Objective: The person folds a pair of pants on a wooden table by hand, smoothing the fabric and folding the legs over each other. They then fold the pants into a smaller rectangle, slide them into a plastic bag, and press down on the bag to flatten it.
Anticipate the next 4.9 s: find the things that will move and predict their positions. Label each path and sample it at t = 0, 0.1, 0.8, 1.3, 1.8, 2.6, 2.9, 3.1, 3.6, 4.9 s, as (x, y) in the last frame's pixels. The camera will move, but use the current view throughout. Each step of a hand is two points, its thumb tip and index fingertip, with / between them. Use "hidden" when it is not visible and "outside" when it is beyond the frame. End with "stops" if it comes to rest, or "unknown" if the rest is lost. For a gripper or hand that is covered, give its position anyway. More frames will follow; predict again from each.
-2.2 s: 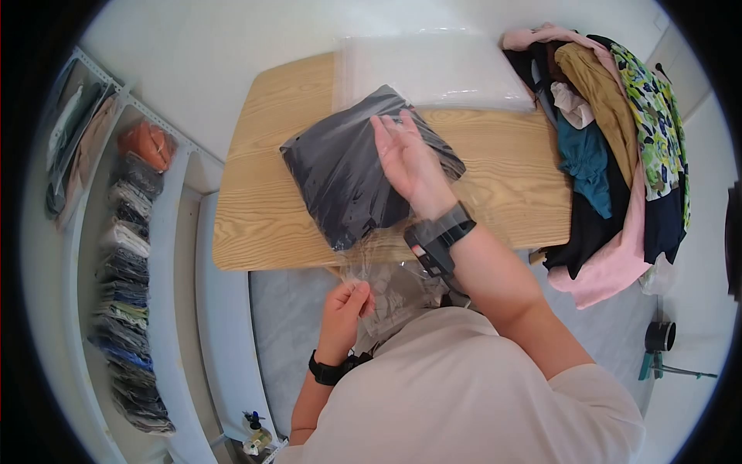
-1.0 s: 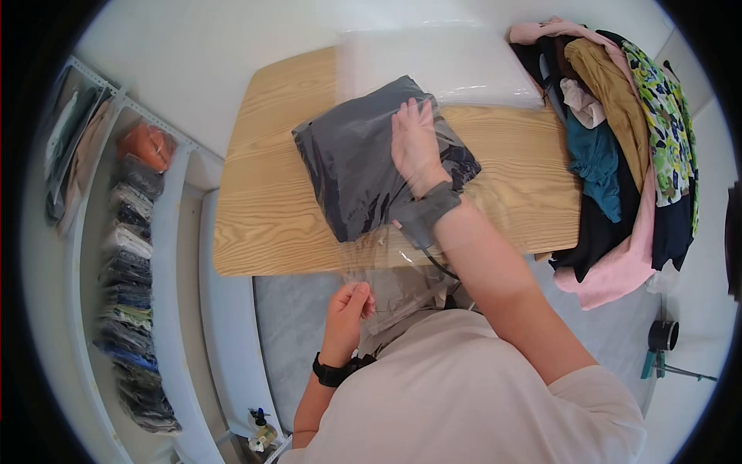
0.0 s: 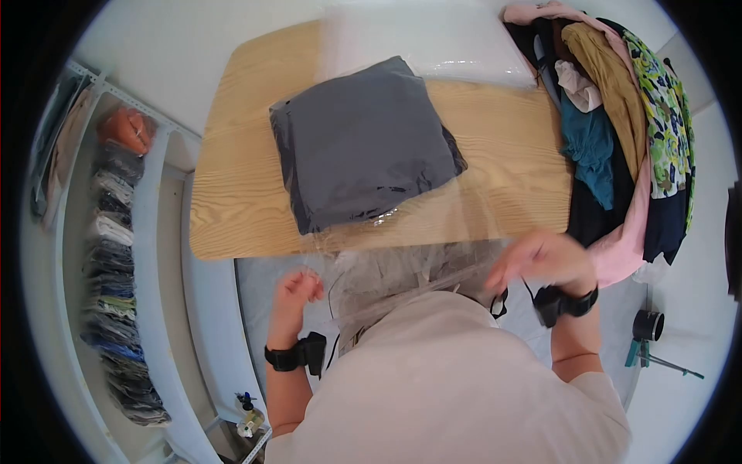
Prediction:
folded dark gray pants: (362, 145) (362, 145) (362, 145) (368, 158) (364, 154) (353, 146) (354, 142) (354, 137) (355, 136) (376, 158)
clear plastic bag: (377, 186) (380, 184) (379, 192) (372, 171) (369, 161) (358, 148) (358, 143) (358, 140) (358, 141) (378, 161)
left hand: (313, 276)/(317, 290) (291, 256)/(306, 272) (290, 262)/(284, 250) (300, 257)/(307, 248) (277, 215)/(293, 222) (356, 196)/(352, 150) (360, 195)/(354, 150) (360, 189)/(355, 148) (359, 188)/(355, 150) (290, 216)/(295, 230)
right hand: (511, 271)/(492, 274) (523, 186)/(512, 196) (498, 213)/(497, 177) (482, 203)/(471, 201) (473, 167)/(469, 184) (389, 177)/(374, 148) (396, 174)/(379, 146) (395, 168)/(381, 144) (394, 167)/(381, 145) (481, 175)/(483, 181)

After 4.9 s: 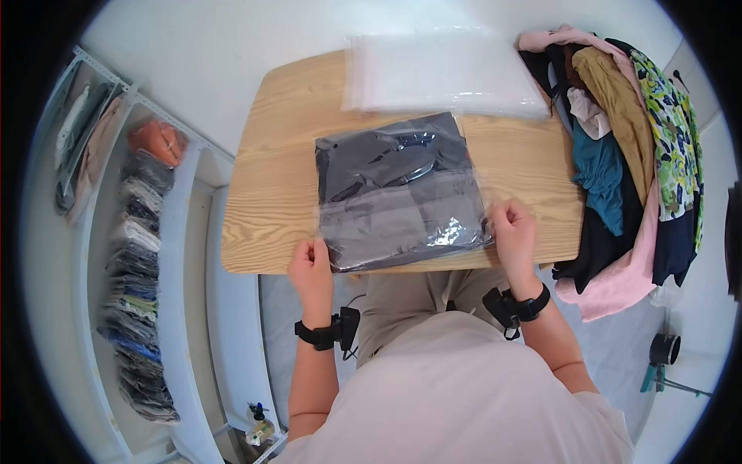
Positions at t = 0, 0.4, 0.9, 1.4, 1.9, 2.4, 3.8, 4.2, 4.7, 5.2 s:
folded dark gray pants: (398, 191) (400, 192) (393, 187) (389, 184) (391, 186) (393, 182) (397, 184) (405, 190) (377, 211) (361, 174)
clear plastic bag: (400, 193) (403, 194) (394, 189) (389, 186) (392, 188) (394, 184) (399, 186) (407, 192) (377, 207) (361, 174)
left hand: (318, 239)/(322, 252) (316, 243)/(313, 242) (386, 224)/(384, 176) (386, 219)/(381, 177) (384, 219)/(380, 177) (395, 207)/(388, 151) (363, 268)/(351, 225) (341, 249)/(337, 233) (259, 216)/(276, 206) (269, 240)/(261, 216)
right hand: (493, 207)/(496, 212) (417, 236)/(415, 209) (430, 211)/(416, 180) (429, 205)/(413, 180) (429, 207)/(415, 179) (422, 191)/(407, 155) (466, 238)/(447, 200) (487, 233)/(481, 185) (446, 210)/(438, 180) (452, 169)/(448, 155)

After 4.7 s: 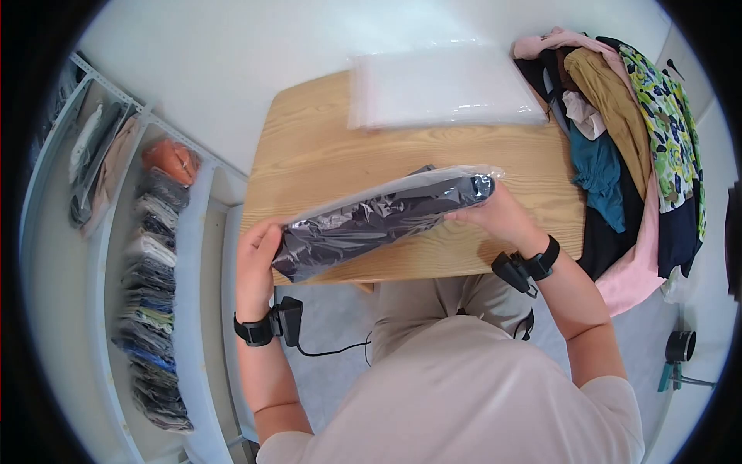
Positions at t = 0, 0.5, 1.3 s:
folded dark gray pants: (383, 220) (366, 187) (396, 212)
clear plastic bag: (383, 217) (366, 187) (396, 214)
left hand: (275, 227)/(290, 218) (284, 249)/(277, 228) (331, 205)/(335, 203)
right hand: (447, 217)/(438, 189) (447, 178)/(444, 165) (448, 180)/(446, 182)

